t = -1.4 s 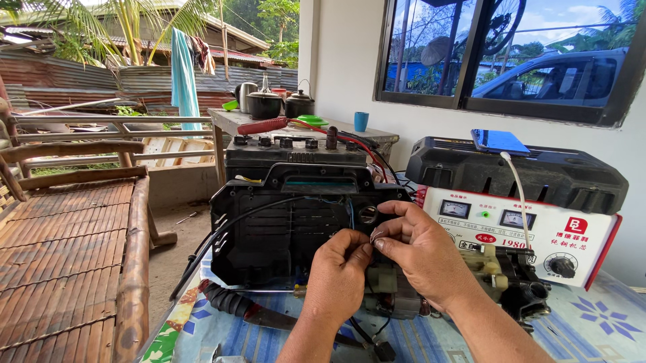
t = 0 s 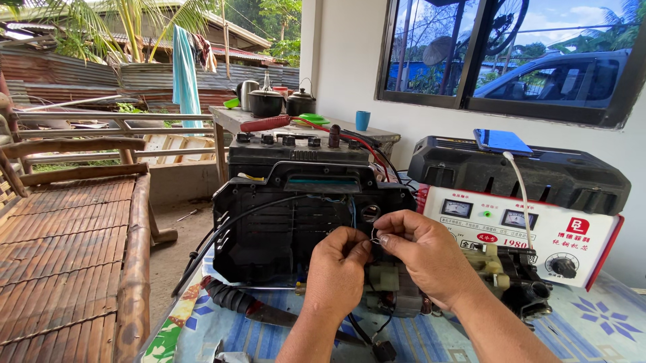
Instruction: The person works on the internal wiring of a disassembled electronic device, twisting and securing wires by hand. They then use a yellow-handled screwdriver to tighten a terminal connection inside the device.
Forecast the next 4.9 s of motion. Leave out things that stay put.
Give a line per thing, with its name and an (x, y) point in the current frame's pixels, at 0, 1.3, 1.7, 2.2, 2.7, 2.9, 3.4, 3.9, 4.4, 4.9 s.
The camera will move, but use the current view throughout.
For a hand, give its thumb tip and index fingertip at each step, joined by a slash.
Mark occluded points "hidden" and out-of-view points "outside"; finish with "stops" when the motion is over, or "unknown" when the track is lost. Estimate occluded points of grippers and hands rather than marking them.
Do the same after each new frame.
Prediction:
right hand: (382, 237)/(374, 230) (391, 232)/(377, 242) (384, 242)/(371, 237) (383, 242)/(375, 241) (384, 241)/(377, 248) (384, 235)/(375, 241) (386, 237)/(375, 245) (390, 235)/(373, 224) (378, 242)/(366, 232) (381, 238)/(372, 244)

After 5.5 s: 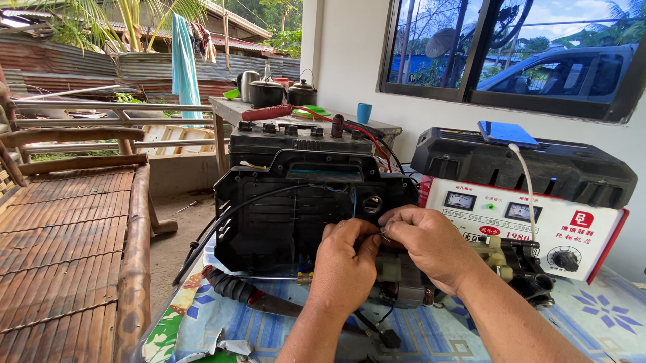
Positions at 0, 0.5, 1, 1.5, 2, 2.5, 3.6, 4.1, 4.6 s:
right hand: (388, 227)/(376, 231) (391, 223)/(378, 227) (379, 232)/(370, 221) (379, 229)/(371, 230) (382, 234)/(375, 236) (389, 222)/(378, 224) (388, 232)/(375, 240) (390, 229)/(378, 213) (377, 227)/(369, 229)

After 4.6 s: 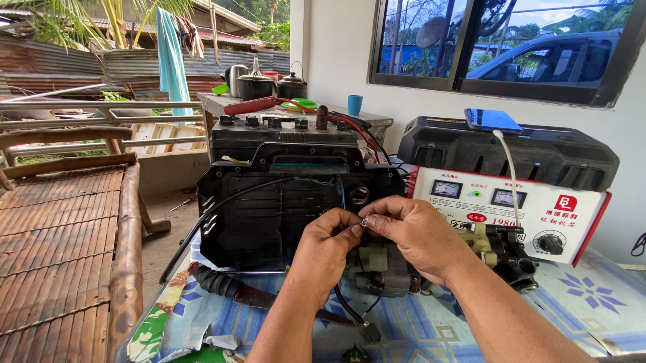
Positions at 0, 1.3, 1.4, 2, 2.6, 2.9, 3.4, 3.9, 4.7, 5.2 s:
right hand: (368, 219)/(360, 221) (368, 222)/(360, 212) (369, 221)/(361, 215) (374, 221)/(360, 210) (373, 219)/(368, 232) (383, 209)/(372, 220) (369, 223)/(360, 211) (370, 221)/(365, 225) (365, 225)/(359, 206) (365, 224)/(361, 214)

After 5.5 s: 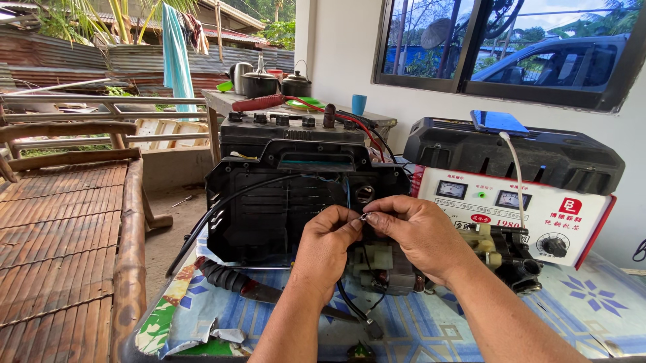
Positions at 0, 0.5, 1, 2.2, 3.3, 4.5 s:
black wires with twisted bare ends: (363, 218) (375, 227) (362, 215) (368, 223) (364, 218) (371, 224)
right hand: (371, 219)/(363, 216) (379, 217)/(375, 232) (374, 218)/(365, 207) (375, 216)/(368, 229) (367, 226)/(363, 215) (379, 212)/(371, 227)

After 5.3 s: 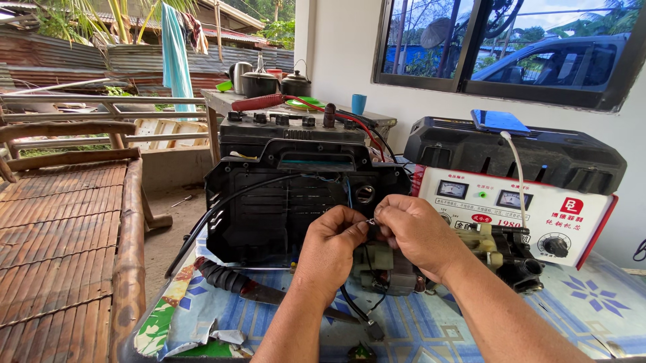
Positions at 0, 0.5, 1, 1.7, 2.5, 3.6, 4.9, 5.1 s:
right hand: (377, 209)/(374, 227) (370, 223)/(364, 221) (373, 214)/(367, 231) (374, 213)/(370, 230) (371, 228)/(360, 214) (376, 208)/(364, 214) (373, 220)/(365, 214) (372, 220)/(364, 219)

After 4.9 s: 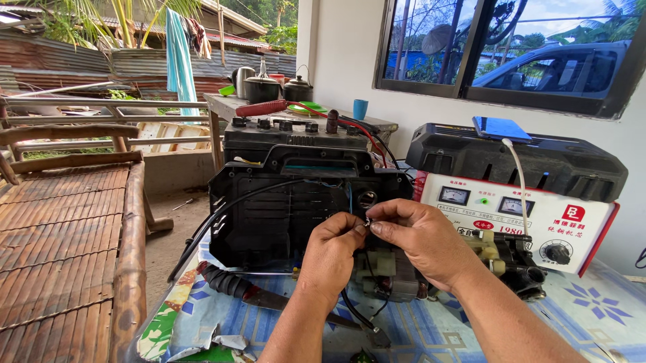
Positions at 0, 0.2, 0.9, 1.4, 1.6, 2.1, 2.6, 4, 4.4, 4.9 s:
black wires with twisted bare ends: (367, 223) (366, 223) (365, 223) (367, 225) (369, 226) (367, 223) (367, 235) (358, 241) (363, 241) (356, 239)
small yellow-handled tool: (297, 272) (297, 272) (297, 272) (297, 272) (297, 272) (297, 272) (297, 272) (334, 273) (345, 224) (340, 186)
left hand: (362, 228)/(370, 234) (363, 227)/(370, 235) (356, 227)/(361, 228) (362, 228)/(369, 233) (362, 231)/(368, 236) (362, 227)/(368, 230) (362, 234)/(359, 241) (313, 289)/(323, 265) (325, 240)/(323, 226) (337, 205)/(336, 203)
right hand: (374, 226)/(366, 219) (373, 226)/(365, 225) (373, 224)/(367, 233) (375, 224)/(366, 228) (377, 222)/(369, 233) (377, 221)/(366, 225) (374, 234)/(374, 243) (370, 225)/(365, 229) (375, 231)/(369, 236) (370, 232)/(366, 235)

